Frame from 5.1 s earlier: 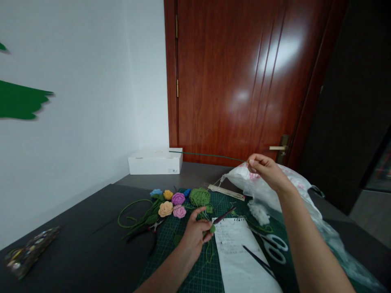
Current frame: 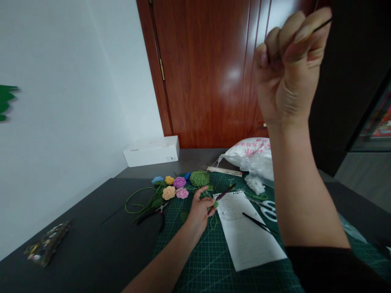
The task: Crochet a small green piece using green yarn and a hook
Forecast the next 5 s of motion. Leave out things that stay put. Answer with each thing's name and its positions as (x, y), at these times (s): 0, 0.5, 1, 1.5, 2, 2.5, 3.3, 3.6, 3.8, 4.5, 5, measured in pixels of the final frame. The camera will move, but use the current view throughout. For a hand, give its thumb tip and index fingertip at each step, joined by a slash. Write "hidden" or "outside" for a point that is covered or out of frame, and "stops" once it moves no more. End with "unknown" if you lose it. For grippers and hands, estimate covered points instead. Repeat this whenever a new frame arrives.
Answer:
crochet hook with dark red handle: hidden (217, 184) (228, 185) (235, 187) (241, 194) (244, 197) (247, 196) (249, 191) (249, 189) (246, 190) (245, 187)
small green crochet piece: hidden (210, 198) (215, 198) (219, 193) (224, 199) (226, 197) (228, 207) (227, 207) (228, 209) (228, 201) (227, 198)
thin green floral wire: (323, 25) (227, 171) hidden hidden hidden hidden hidden hidden hidden hidden hidden
right hand: (331, 27)/(304, 39) (231, 168)/(232, 163) (221, 184)/(220, 189) (224, 185)/(224, 189) (228, 196)/(230, 195) (230, 197)/(231, 197) (239, 200)/(237, 201) (246, 192)/(243, 195) (247, 188)/(245, 194) (233, 193)/(237, 192) (236, 190)/(238, 191)

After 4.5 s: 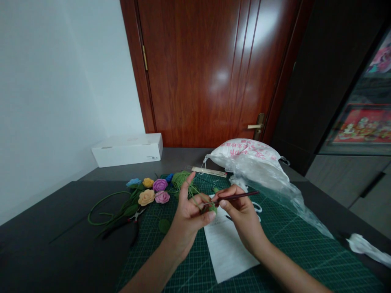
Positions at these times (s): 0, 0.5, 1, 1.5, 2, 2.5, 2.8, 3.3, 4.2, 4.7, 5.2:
crochet hook with dark red handle: (232, 197) (231, 193) (229, 193) (231, 194) (227, 199) (227, 197) (226, 197) (225, 197) (238, 190) (234, 193) (238, 200)
small green crochet piece: (213, 209) (211, 206) (212, 208) (213, 212) (214, 214) (212, 208) (211, 210) (219, 206) (227, 202) (223, 202) (221, 204)
left hand: (217, 212)/(193, 174) (214, 207)/(196, 176) (191, 185)/(203, 193) (212, 204)/(206, 179) (219, 215)/(206, 183) (216, 209)/(195, 176) (214, 211)/(188, 173) (200, 194)/(202, 183) (230, 209)/(221, 180) (226, 209)/(220, 182) (224, 207)/(214, 178)
right hand: (218, 200)/(222, 199) (221, 196)/(223, 198) (221, 195)/(222, 197) (220, 198)/(223, 199) (218, 201)/(220, 203) (219, 197)/(219, 202) (216, 197)/(217, 203) (224, 192)/(223, 196) (230, 191)/(233, 198) (229, 193)/(230, 200) (225, 200)/(227, 205)

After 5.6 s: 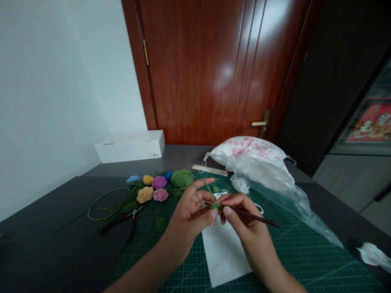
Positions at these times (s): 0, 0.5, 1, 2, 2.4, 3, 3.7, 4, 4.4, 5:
crochet hook with dark red handle: (241, 212) (241, 206) (236, 207) (250, 200) (264, 240) (254, 249) (261, 209) (257, 212) (246, 205) (241, 205)
small green crochet piece: (214, 208) (218, 211) (218, 216) (219, 214) (218, 211) (219, 213) (218, 211) (219, 213) stops
left hand: (221, 211)/(212, 181) (224, 215)/(207, 175) (221, 217)/(205, 170) (223, 215)/(209, 176) (224, 214)/(208, 176) (226, 218)/(210, 180) (223, 214)/(210, 177) (222, 215)/(214, 179) (226, 218)/(215, 180) (225, 218)/(207, 174)
right hand: (224, 208)/(223, 209) (231, 204)/(227, 208) (229, 202)/(228, 218) (245, 201)/(240, 202) (236, 221)/(229, 224) (232, 227)/(231, 233) (247, 204)/(242, 213) (240, 205)/(244, 213) (243, 200)/(242, 213) (237, 199)/(235, 213)

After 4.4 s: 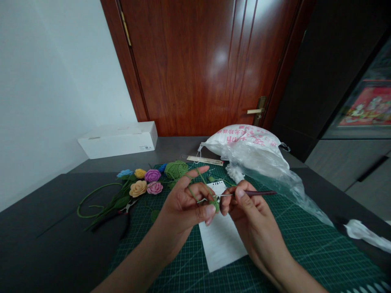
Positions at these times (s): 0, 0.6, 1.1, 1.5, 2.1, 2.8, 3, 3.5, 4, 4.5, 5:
crochet hook with dark red handle: (241, 194) (236, 194) (240, 195) (243, 196) (242, 191) (239, 191) (238, 191) (242, 193) (249, 190) (264, 198) (271, 222)
left hand: (220, 209)/(208, 170) (220, 209)/(200, 164) (221, 211)/(203, 165) (220, 206)/(205, 166) (227, 215)/(208, 171) (227, 212)/(211, 176) (226, 209)/(210, 175) (222, 208)/(198, 163) (220, 211)/(200, 163) (220, 209)/(204, 168) (221, 210)/(207, 171)
right hand: (238, 189)/(237, 203) (232, 189)/(230, 203) (231, 190)/(230, 204) (229, 191)/(227, 199) (233, 192)/(228, 196) (234, 189)/(228, 197) (234, 189)/(227, 198) (232, 194)/(228, 197) (242, 190)/(235, 194) (244, 201)/(237, 201) (237, 215)/(232, 211)

